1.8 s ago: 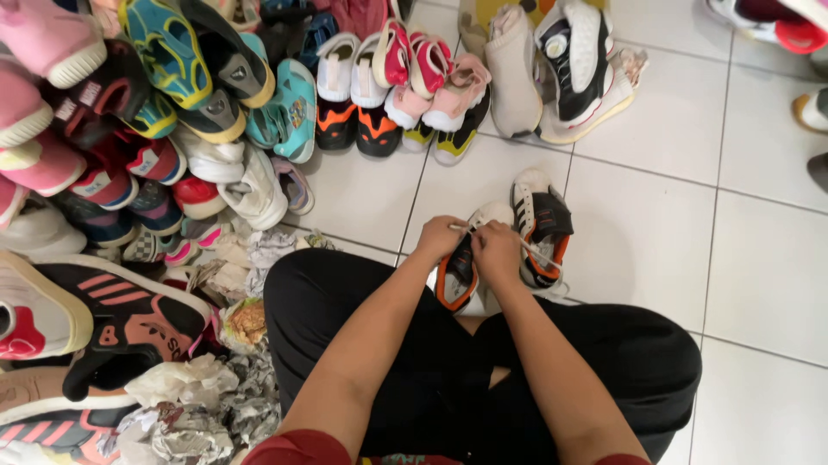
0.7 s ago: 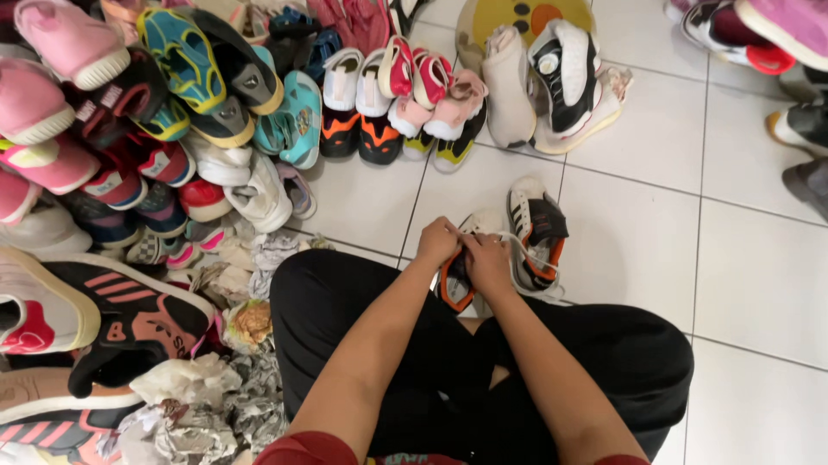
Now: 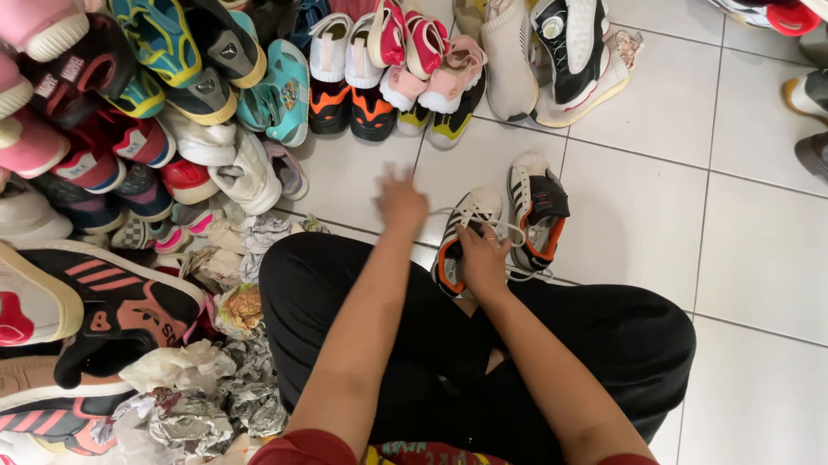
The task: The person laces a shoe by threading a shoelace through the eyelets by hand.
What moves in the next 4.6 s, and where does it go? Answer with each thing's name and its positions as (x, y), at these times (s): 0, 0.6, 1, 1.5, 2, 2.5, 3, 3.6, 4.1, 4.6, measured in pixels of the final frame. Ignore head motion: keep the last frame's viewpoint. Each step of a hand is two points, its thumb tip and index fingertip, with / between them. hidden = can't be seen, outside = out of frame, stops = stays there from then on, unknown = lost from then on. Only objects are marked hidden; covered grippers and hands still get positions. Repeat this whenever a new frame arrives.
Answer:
left hand: (420, 196)/(408, 168) (419, 210)/(415, 213) (355, 214)/(359, 209) (459, 214)/(462, 201) (438, 212)/(434, 220) (436, 216)/(428, 228) (385, 195)/(377, 214) (468, 213)/(471, 220) (427, 206)/(425, 213) (398, 153)/(398, 163)
right hand: (470, 249)/(458, 227) (448, 251)/(457, 232) (448, 252)/(457, 231) (495, 234)/(498, 223) (500, 226)/(496, 237) (528, 228)/(521, 235) (704, 247)/(702, 278) (468, 215)/(459, 210) (498, 213)/(498, 233) (508, 205)/(502, 206)

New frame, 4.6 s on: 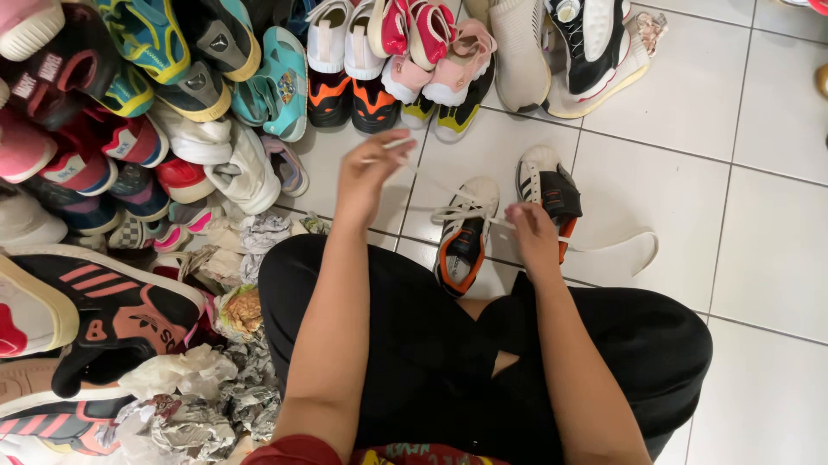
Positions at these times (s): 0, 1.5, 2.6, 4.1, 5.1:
white shoelace: (466, 207) (492, 227) (491, 224) (522, 230) (498, 233)
left hand: (399, 155)/(399, 165) (486, 225)/(486, 226) (478, 224)/(483, 212) (482, 241)/(490, 230) (485, 245)/(487, 225)
right hand: (516, 207)/(511, 207) (488, 240)/(490, 232) (494, 230)/(491, 232) (657, 228)/(662, 230) (501, 251)/(501, 253)

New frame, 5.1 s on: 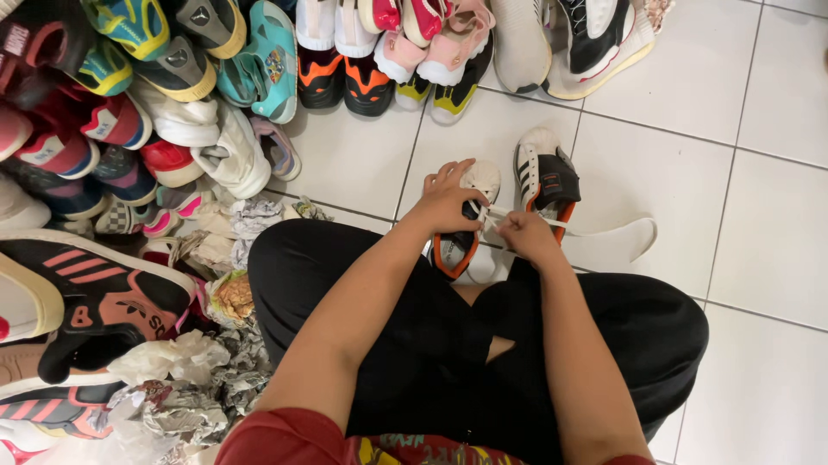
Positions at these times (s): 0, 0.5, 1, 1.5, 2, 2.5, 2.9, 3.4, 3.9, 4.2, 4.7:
white shoelace: (494, 216) (516, 227) (493, 210) (492, 207) (486, 206) (486, 208) (488, 209) (483, 204) stops
left hand: (481, 228)/(484, 207) (483, 233)/(491, 213) (477, 216)/(466, 169) (464, 210)/(455, 182) (460, 198)/(462, 196) (462, 199)/(472, 198) (477, 201)/(474, 201) stops
right hand: (497, 234)/(498, 236) (592, 268)/(603, 280) (499, 217)/(498, 217) (495, 219)/(495, 220) (488, 227)/(490, 230) (488, 228)/(490, 233) (489, 228)/(493, 231) (483, 217)/(486, 221) (489, 199)/(485, 195) (486, 204)/(483, 201) (492, 208)/(493, 211)

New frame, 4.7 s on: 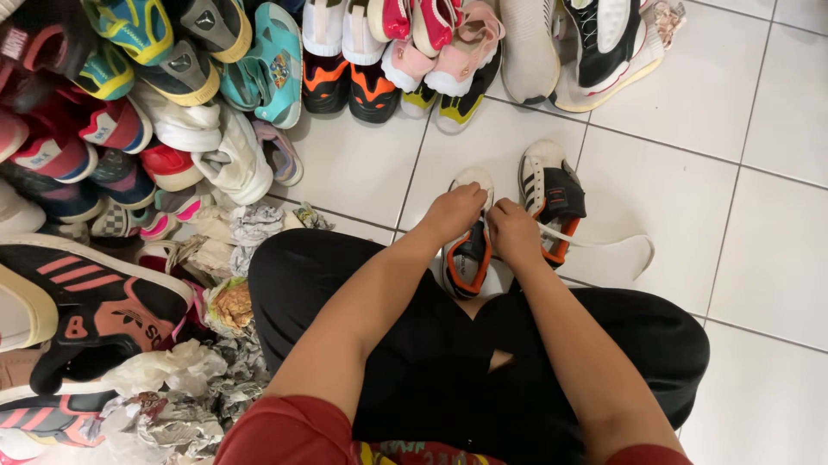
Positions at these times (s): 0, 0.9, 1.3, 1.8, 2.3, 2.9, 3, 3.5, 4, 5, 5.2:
white shoelace: (486, 212) (483, 214) (484, 216) (486, 214) (487, 216) (516, 220) (515, 218) (525, 208) (505, 196) (500, 195) (510, 208)
left hand: (476, 207)/(478, 206) (468, 201)/(469, 196) (472, 207)/(477, 205) (473, 207)/(479, 202) (475, 206)/(471, 194) (503, 223)/(515, 204) (498, 224)/(503, 208) (506, 184)/(522, 175) (513, 185)/(537, 169) (467, 179)/(468, 186) (493, 213)/(486, 218)
right hand: (494, 219)/(496, 223) (492, 216)/(492, 219) (495, 214)/(495, 224) (496, 216)/(494, 221) (504, 229)/(503, 230) (546, 225)/(533, 219) (537, 223)/(521, 218) (573, 211)/(577, 192) (516, 214)/(483, 238) (556, 202)/(556, 205) (585, 183)/(599, 175)

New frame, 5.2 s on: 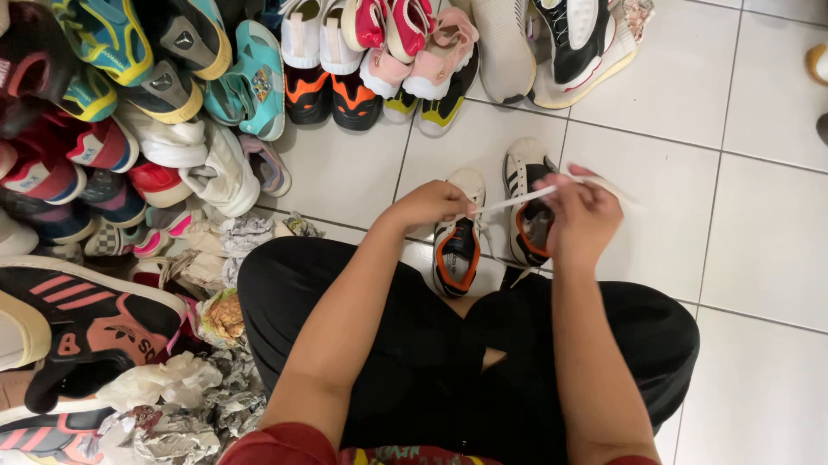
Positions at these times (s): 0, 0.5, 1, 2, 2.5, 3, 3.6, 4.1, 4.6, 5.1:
white shoelace: (492, 207) (487, 223) (468, 224) (475, 225) (557, 198) (566, 213) (487, 210) (487, 217) (483, 219) (481, 219)
left hand: (475, 212)/(470, 217) (490, 218)/(492, 221) (465, 179)/(471, 183) (498, 205)/(497, 209) (493, 203)/(491, 201) (463, 205)/(471, 198) (468, 209)/(467, 205) (462, 208)/(465, 205) (455, 205)/(459, 205) (471, 204)/(467, 204)
right hand: (561, 177)/(575, 169) (484, 227)/(491, 224) (461, 248)/(469, 244) (506, 200)/(509, 205) (825, 209)/(810, 207) unknown

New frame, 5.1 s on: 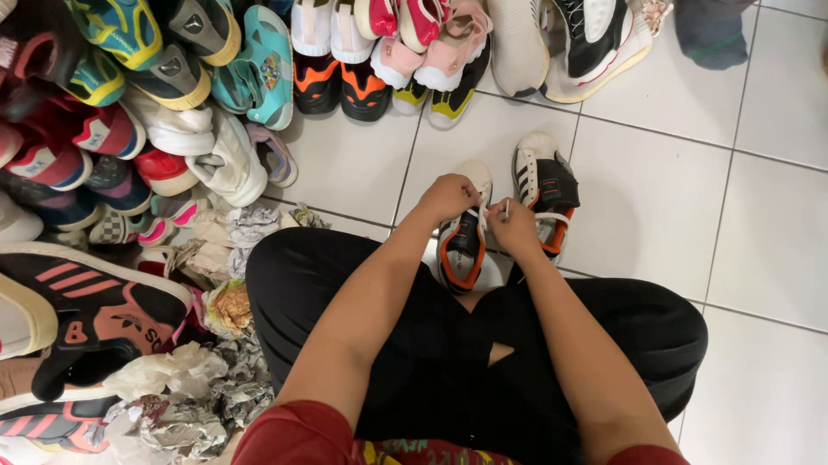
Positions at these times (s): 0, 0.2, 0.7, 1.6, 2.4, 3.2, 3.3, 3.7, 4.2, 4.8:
left hand: (480, 198)/(475, 198) (471, 198)/(465, 199) (462, 199)/(456, 197) (474, 228)/(454, 208) (483, 227)/(469, 213) (468, 213)/(467, 212) (467, 213)/(467, 212) (469, 213)/(467, 212) (469, 213)/(468, 212) (471, 213)/(473, 204)
right hand: (492, 216)/(492, 218) (490, 216)/(489, 217) (490, 216)/(491, 218) (552, 187)/(532, 182) (499, 203)/(495, 199) (483, 215)/(483, 215) stops

